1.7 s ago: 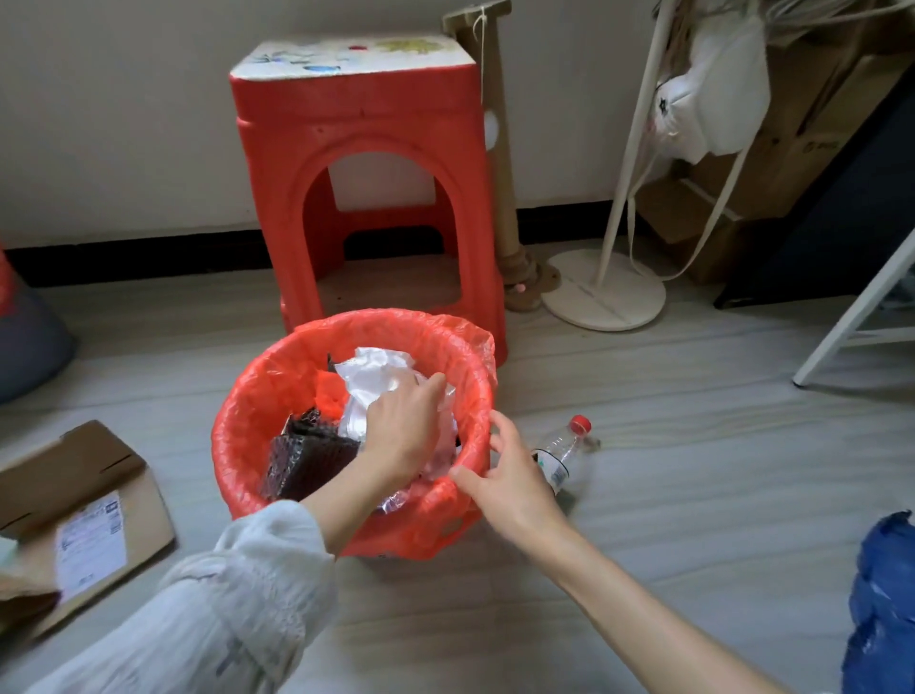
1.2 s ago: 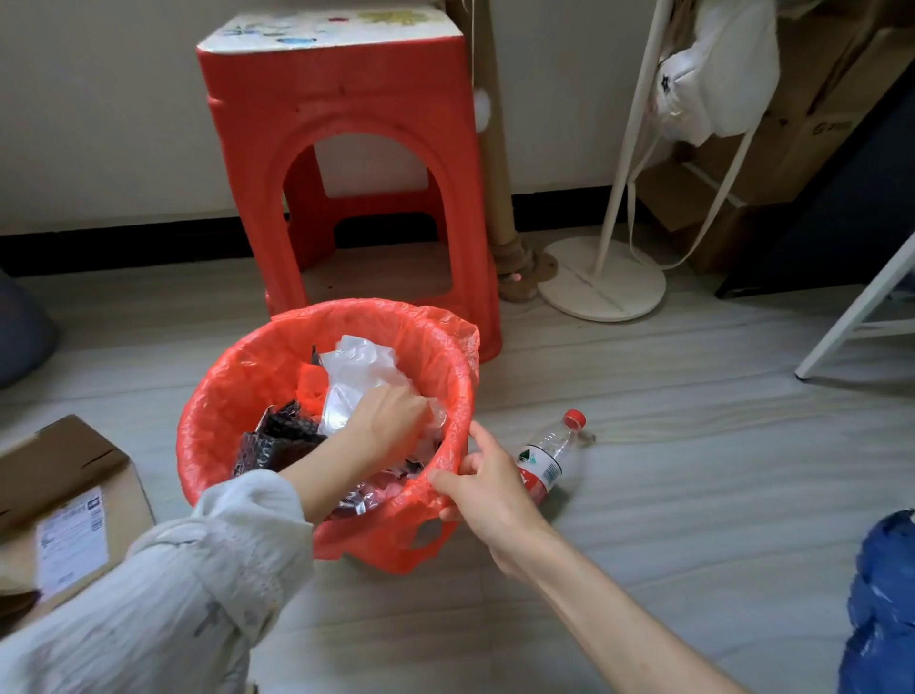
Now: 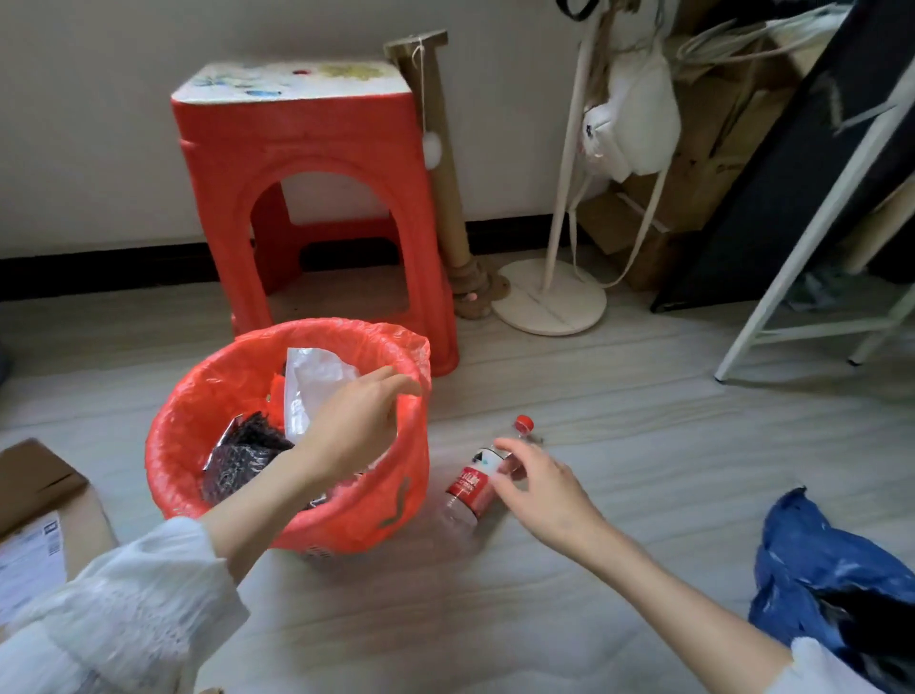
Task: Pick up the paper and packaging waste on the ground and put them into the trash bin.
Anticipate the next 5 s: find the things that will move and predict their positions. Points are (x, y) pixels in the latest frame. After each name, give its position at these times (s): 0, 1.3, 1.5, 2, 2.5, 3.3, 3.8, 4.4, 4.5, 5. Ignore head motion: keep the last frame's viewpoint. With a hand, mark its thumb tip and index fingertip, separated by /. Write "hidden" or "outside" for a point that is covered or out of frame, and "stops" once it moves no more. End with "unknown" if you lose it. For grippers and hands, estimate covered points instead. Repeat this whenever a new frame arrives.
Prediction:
blue plastic mailer bag: (829, 587) (638, 628) (621, 662) (655, 661) (698, 676) (621, 693) outside (560, 682) (566, 682) (558, 684)
left hand: (378, 402)/(417, 388) (602, 669)/(593, 540) (597, 690)/(592, 655) (623, 678)/(672, 690) outside/(707, 675) (574, 684)/(581, 671) outside/(554, 614) (518, 660)/(542, 621) (511, 680)/(537, 627) outside/(509, 668)
right hand: (492, 467)/(493, 434) outside (676, 671)/(660, 659) (713, 689)/(696, 681) outside (783, 670)/(774, 669) outside (618, 683)/(616, 652) (613, 684)/(617, 663) (584, 682)/(555, 607)

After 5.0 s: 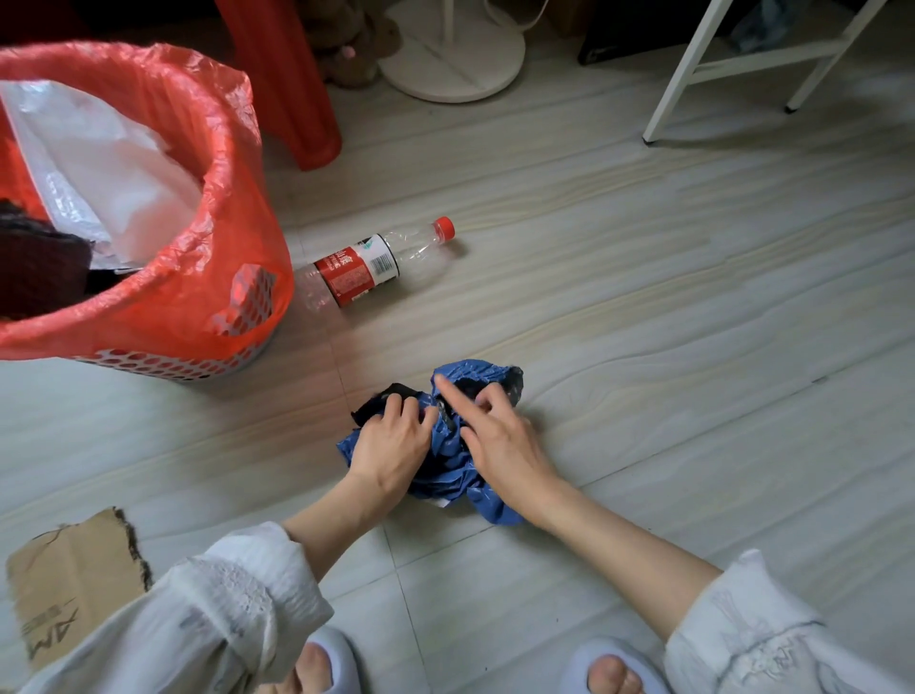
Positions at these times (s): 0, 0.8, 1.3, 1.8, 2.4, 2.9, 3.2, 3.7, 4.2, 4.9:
red-lined mesh trash bin: (131, 215) (131, 215) (131, 215) (131, 215) (131, 215) (124, 244) (126, 250) (120, 249) (134, 244) (143, 250)
blue plastic mailer bag: (446, 441) (448, 427) (436, 428) (428, 434) (295, 84) (148, 140) (206, 210) (207, 236) (164, 214) (631, 487)
left hand: (383, 482)/(405, 438) (456, 460)/(433, 422) (431, 451)/(440, 447) (419, 476)/(440, 452) (281, 117)/(295, 82) (86, 146)/(75, 100) (181, 236)/(191, 225) (178, 295)/(221, 285) (139, 268)/(171, 286) outside/(28, 246)
right hand: (470, 434)/(438, 378) (487, 437)/(465, 419) (495, 447)/(475, 384) (492, 473)/(485, 453) (462, 152)/(461, 45) (186, 166)/(201, 95) (206, 193)/(203, 99) (205, 188)/(201, 101) (206, 194)/(210, 128) (195, 206)/(209, 143)

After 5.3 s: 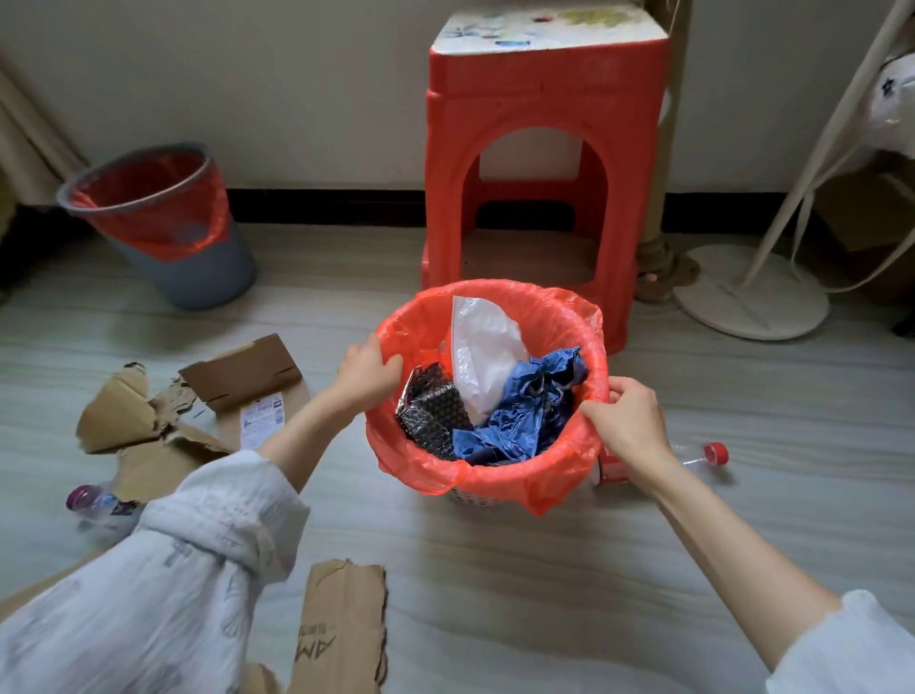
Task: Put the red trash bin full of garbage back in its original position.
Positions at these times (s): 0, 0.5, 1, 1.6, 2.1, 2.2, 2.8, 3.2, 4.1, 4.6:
red-lined mesh trash bin: (486, 393) (522, 507) hidden hidden hidden hidden hidden hidden hidden hidden
left hand: (391, 357)/(389, 353) (336, 379)/(353, 430) unknown
right hand: (585, 411)/(582, 398) (753, 464)/(818, 499) unknown

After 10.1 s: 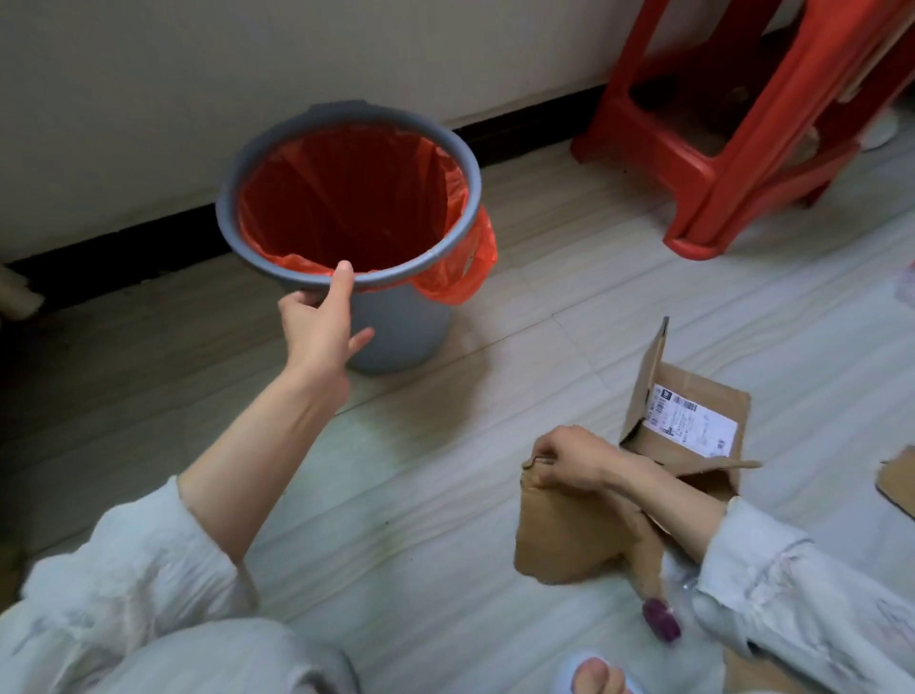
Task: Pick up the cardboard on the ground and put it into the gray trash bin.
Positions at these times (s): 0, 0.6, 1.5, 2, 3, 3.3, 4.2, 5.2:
triangular torn cardboard piece: (565, 527) (489, 391) (495, 416) (488, 409) (330, 104) (348, 221) hidden hidden
folded torn cardboard piece: (701, 479) (701, 479) (696, 527) (666, 518) (493, 106) (438, 106) (357, 255) hidden
left hand: (341, 263)/(329, 286) (457, 386)/(440, 364) (463, 414)/(451, 412) (454, 405)/(448, 402) (300, 144)/(296, 119) (321, 221)/(339, 213) (314, 237)/(316, 279) (641, 431)/(684, 384)
right hand: (531, 476)/(540, 474) (536, 355)/(523, 344) (653, 458)/(646, 443) (679, 496)/(667, 475) (567, 43)/(566, 34) (499, 33)/(496, 22) (375, 217)/(345, 214) (705, 454)/(714, 440)

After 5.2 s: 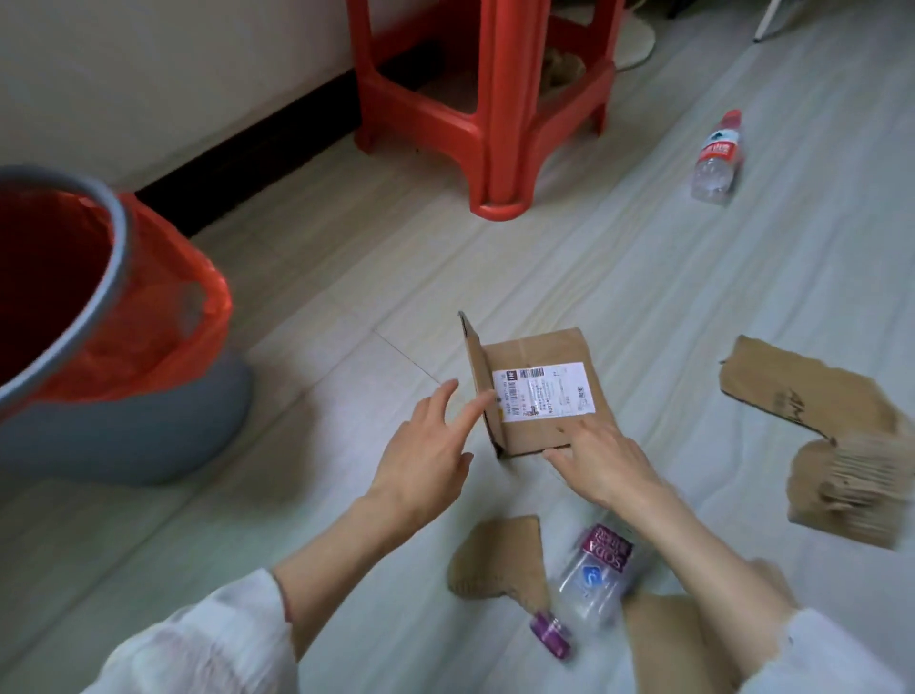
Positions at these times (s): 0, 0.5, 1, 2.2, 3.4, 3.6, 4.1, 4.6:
cardboard with white shipping label: (536, 389) (509, 399) (425, 289) outside (70, 357) (90, 356) outside outside
small rounded cardboard scrap: (502, 561) (496, 568) (479, 398) outside outside outside outside hidden
left hand: (464, 448)/(488, 381) (435, 426)/(446, 443) (351, 301)/(378, 301) outside outside/(8, 332) (40, 381)/(44, 327) outside (437, 325)/(474, 292)
right hand: (542, 442)/(554, 418) (517, 545)/(506, 500) (493, 384)/(494, 382) outside outside outside (15, 257)/(29, 257) (579, 336)/(578, 309)

